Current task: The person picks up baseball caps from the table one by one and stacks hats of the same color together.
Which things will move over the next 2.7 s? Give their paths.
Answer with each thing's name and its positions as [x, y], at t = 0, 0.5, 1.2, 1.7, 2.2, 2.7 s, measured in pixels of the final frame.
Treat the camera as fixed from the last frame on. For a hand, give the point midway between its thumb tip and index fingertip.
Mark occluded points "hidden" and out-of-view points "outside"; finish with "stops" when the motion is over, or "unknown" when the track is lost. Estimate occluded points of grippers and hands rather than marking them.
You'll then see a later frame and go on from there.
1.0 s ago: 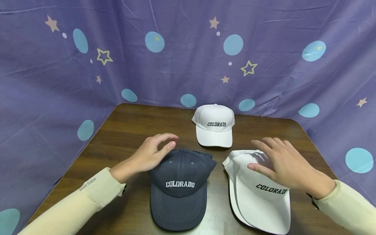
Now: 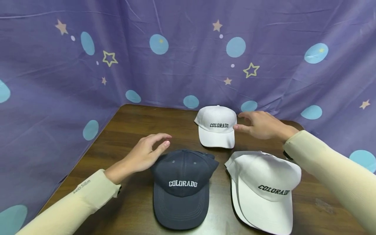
right hand: [231, 121] [224, 112] [216, 113] [212, 115] [215, 121] [215, 119]

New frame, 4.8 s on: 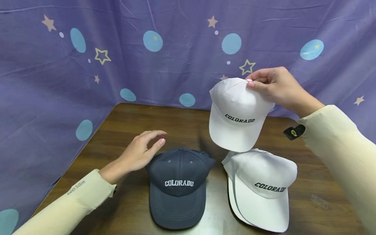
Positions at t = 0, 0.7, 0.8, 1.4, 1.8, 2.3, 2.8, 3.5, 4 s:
white Colorado baseball cap: [240, 115] [258, 129] [259, 131] [267, 150] [273, 160] [276, 172] [273, 186] [266, 192] [262, 188]
right hand: [242, 84] [259, 94] [261, 95] [270, 114] [277, 124] [282, 138] [277, 153] [269, 159] [266, 156]

